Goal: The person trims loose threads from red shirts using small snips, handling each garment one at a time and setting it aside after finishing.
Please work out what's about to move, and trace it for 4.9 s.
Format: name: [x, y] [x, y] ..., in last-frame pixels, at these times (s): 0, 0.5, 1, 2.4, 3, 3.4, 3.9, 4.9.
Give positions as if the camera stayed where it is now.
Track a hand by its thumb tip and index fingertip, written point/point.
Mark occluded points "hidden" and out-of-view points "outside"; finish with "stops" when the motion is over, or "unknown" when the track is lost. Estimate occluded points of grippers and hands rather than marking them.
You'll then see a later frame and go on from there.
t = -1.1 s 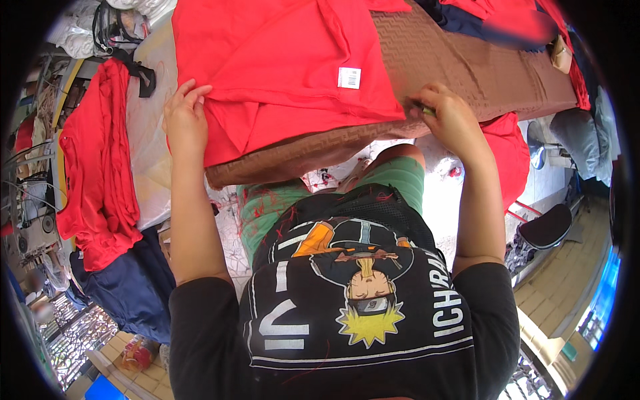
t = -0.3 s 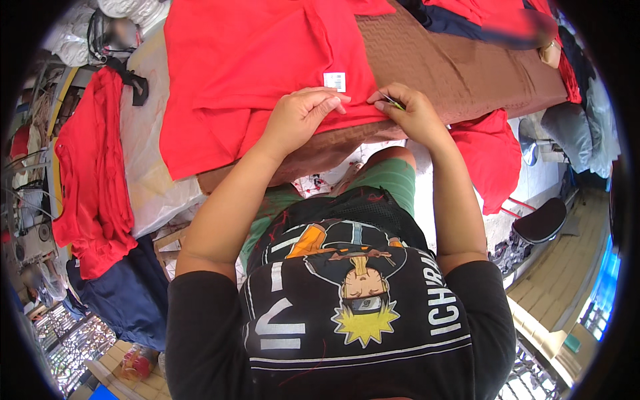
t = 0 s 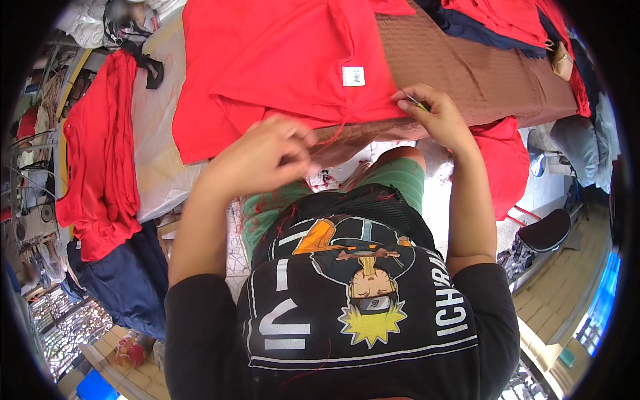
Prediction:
small thread snips: [415, 101] [398, 99] [376, 109] [408, 97] [422, 92] [409, 103] [441, 100] [406, 107]
left hand: [309, 170]/[294, 166] [349, 125]/[343, 106] [340, 107]/[336, 105] [347, 124]/[337, 120] [237, 210]/[232, 206] [308, 105]/[312, 81] [281, 49]/[279, 52] [355, 85]/[352, 81]
right hand: [401, 104]/[398, 95] [387, 102]/[385, 89] [370, 114]/[367, 105] [402, 98]/[401, 89] [410, 95]/[411, 78] [391, 100]/[393, 91] [416, 96]/[413, 104] [392, 109]/[396, 101]

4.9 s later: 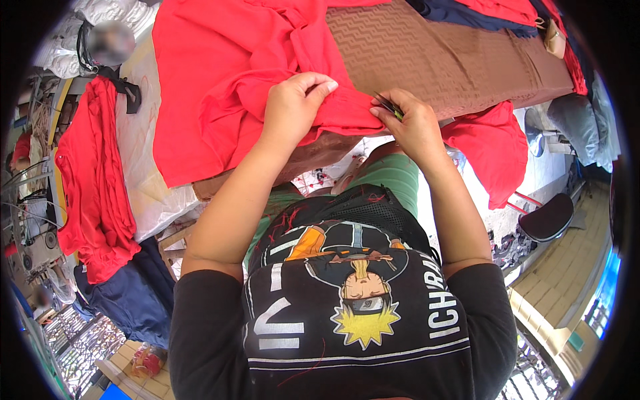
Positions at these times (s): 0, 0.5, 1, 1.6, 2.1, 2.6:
small thread snips: [390, 106] [398, 139] [393, 129] [385, 117] [385, 107] [384, 106]
left hand: [334, 87]/[330, 83] [353, 108]/[353, 103] [326, 89]/[325, 84] [341, 100]/[344, 89] [336, 86]/[334, 85] [343, 95]/[341, 84]
right hand: [375, 109]/[379, 100] [381, 140]/[386, 128] [366, 194]/[368, 197] [365, 119]/[369, 111] [366, 104]/[367, 99] [367, 104]/[368, 98]

